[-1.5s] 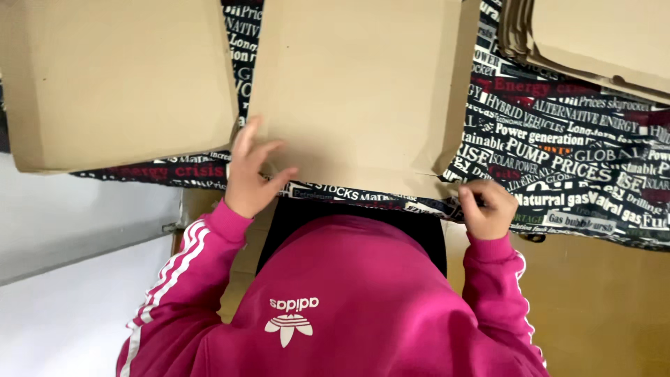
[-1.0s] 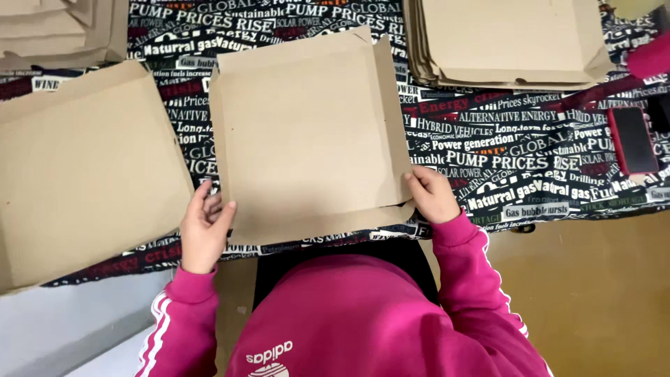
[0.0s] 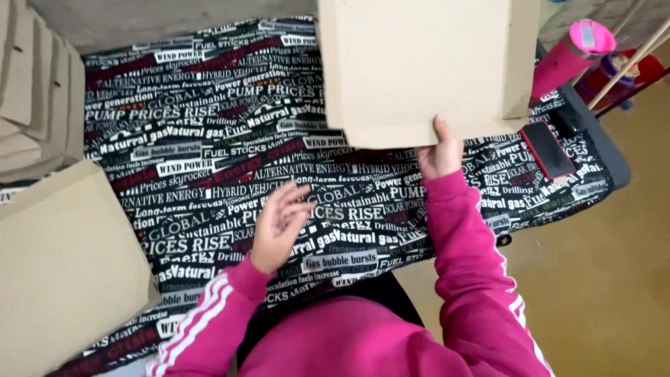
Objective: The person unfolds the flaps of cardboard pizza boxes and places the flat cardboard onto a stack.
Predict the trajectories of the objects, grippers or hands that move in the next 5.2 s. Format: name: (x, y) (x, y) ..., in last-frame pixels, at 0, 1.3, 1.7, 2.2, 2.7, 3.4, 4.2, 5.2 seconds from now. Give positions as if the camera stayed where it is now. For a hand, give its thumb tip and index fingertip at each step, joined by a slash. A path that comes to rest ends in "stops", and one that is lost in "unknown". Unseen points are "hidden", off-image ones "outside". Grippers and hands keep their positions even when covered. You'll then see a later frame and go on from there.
cardboard pizza box base: (429, 52) (304, 158) stops
cardboard pizza box lid: (61, 270) (218, 219) (265, 222) (266, 220) (264, 220) (260, 211) (267, 206) (290, 158)
left hand: (300, 212)/(289, 182) (306, 270)/(302, 263) (186, 319)/(188, 314) (213, 306)/(205, 306) (219, 308)/(212, 307) (175, 272)/(171, 285) (177, 174)/(171, 151) (208, 169)/(199, 152)
right hand: (435, 118)/(439, 112) (394, 154)/(393, 168) (385, 217)/(385, 224) (354, 267)/(365, 256) (353, 270)/(363, 265) (370, 269)/(371, 242) (351, 277)/(350, 216) (360, 230)/(360, 214)

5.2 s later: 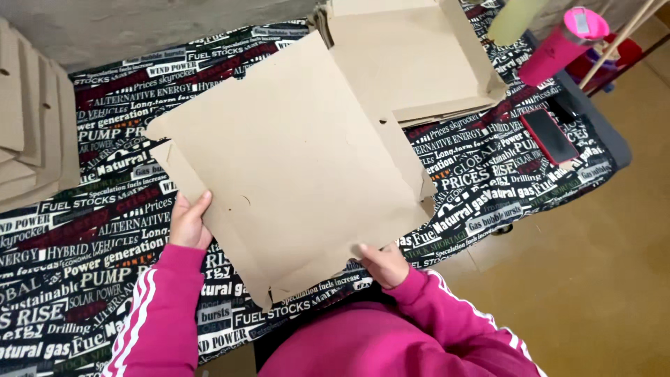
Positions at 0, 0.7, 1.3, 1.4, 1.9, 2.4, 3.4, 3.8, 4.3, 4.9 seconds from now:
cardboard pizza box lid: (293, 173) (418, 46) (393, 46) (389, 76) stops
cardboard pizza box lid: hidden hidden hidden hidden outside outside (227, 231) (234, 244) (219, 260) (223, 270)
cardboard pizza box base: hidden hidden hidden hidden hidden hidden (284, 289) (288, 301) (291, 310) (285, 309)
left hand: (210, 192)/(198, 175) (219, 202)/(231, 182) (209, 190)/(212, 178) (177, 180)/(173, 170) outside outside (184, 293)/(168, 258) (206, 290)/(174, 264) (216, 307)/(174, 266) (198, 311)/(168, 265)
right hand: (369, 239)/(366, 223) (442, 86)/(451, 96) (444, 94)/(434, 112) (437, 96)/(427, 115) (420, 101)/(412, 126) (418, 104)/(414, 126) (373, 222)/(351, 195) (356, 245)/(355, 209) (369, 257)/(358, 211) (372, 235)/(352, 203)

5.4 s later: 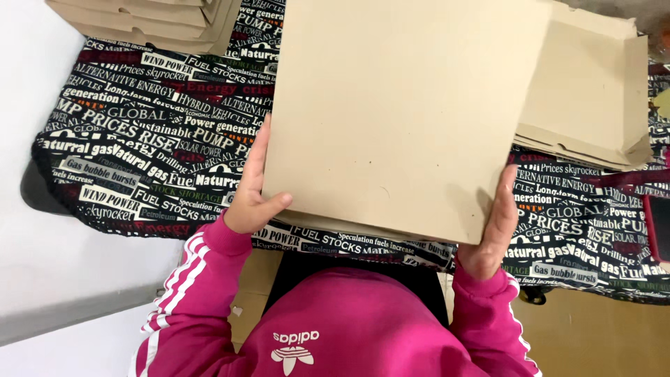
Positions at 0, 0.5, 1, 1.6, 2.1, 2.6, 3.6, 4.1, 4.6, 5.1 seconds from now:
cardboard pizza box lid: (398, 115) (275, 92) (184, 153) (174, 163) (167, 119) stops
cardboard pizza box base: (361, 230) (361, 230) (361, 230) (355, 157) (347, 151) (373, 148) (386, 147) (390, 150) stops
left hand: (293, 194)/(266, 128) (212, 199)/(194, 171) (120, 221)/(117, 213) (176, 205)/(114, 164) (283, 204)/(282, 202) (293, 216)/(292, 211) (301, 222)/(286, 220) (314, 88)/(312, 76) (315, 90)/(313, 65) (311, 162)/(303, 138)
right hand: (496, 261)/(507, 184) (398, 304)/(442, 231) (405, 242)/(424, 206) (418, 235)/(438, 226) (416, 237)/(430, 236) (422, 249)/(432, 247) (434, 243)/(451, 234) (444, 231)/(465, 197) (435, 229)/(457, 197) (454, 219)/(459, 200)

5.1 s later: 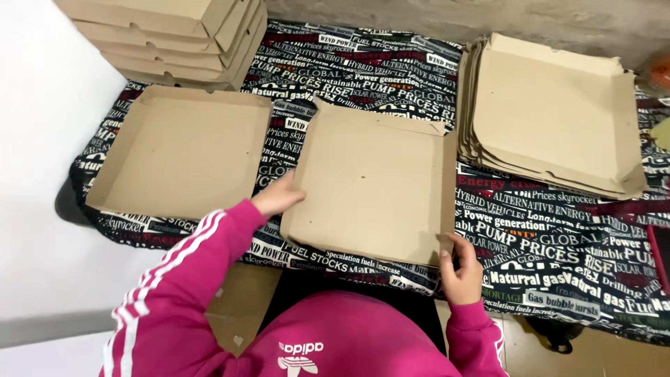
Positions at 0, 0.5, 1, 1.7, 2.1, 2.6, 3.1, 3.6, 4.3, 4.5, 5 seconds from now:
cardboard pizza box lid: (183, 152) (183, 152) (183, 152) (190, 153) (200, 149) (192, 154) (297, 181) (346, 208) (345, 204) (350, 204) (348, 198)
cardboard pizza box base: (372, 183) (363, 146) (551, 112) (569, 108) (556, 107) (544, 116) stops
left hand: (306, 193)/(302, 171) (292, 199)/(286, 177) (353, 212)/(353, 175) (242, 214)/(241, 202) (247, 212)/(248, 202) (248, 229)/(235, 209) (360, 267)/(360, 256) (252, 257)/(237, 243) (281, 252)/(279, 247) (278, 255)/(276, 252) (261, 188)/(255, 189)
right hand: (445, 252)/(449, 233) (477, 259)/(467, 226) (547, 188)/(538, 179) (560, 155)/(562, 159) (557, 151)/(554, 152) (530, 159)/(525, 165) (505, 182)/(499, 193) (425, 276)/(432, 272) (406, 274)/(416, 272) (408, 276)/(419, 278) (444, 245)/(444, 243)

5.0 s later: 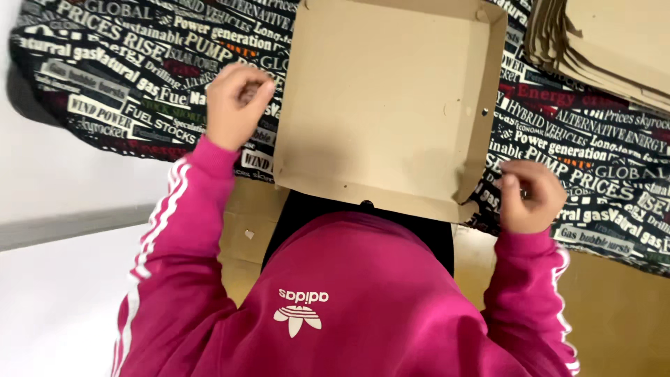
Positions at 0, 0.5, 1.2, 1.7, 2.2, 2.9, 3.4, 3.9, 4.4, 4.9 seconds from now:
cardboard pizza box lid: (387, 105) (387, 107) (390, 103) (392, 102) (425, 52) outside outside outside outside outside
left hand: (275, 85)/(267, 86) (312, 10)/(318, 0) (305, 17)/outside (318, 46)/(307, 42) (329, 26)/(329, 4) (357, 42)/(372, 15) (362, 63)/(379, 39) (367, 70)/(382, 46) outside outside
right hand: (498, 172)/(497, 169) (478, 34)/(490, 11) (471, 41)/(494, 6) (473, 121)/(513, 97) (574, 101)/(554, 90) (665, 51)/outside outside outside/(651, 73) (656, 61)/(629, 75) (649, 67)/(621, 82)

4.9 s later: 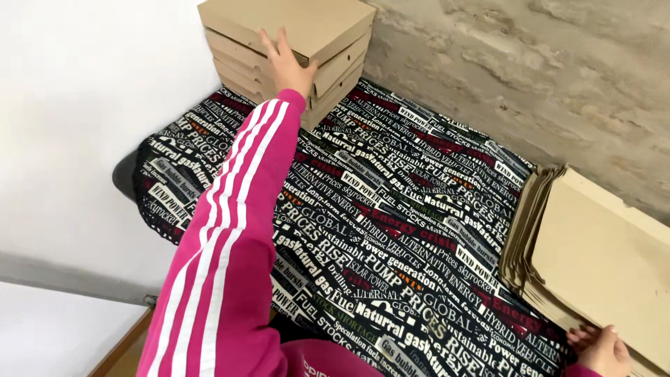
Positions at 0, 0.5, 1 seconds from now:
closed cardboard pizza box: (288, 23) (292, 27) (364, 99)
left hand: (317, 60)/(283, 27) (313, 41)/(264, 52) (301, 134)/(285, 107)
right hand: (613, 324)/(592, 329) (613, 325)/(589, 330) outside

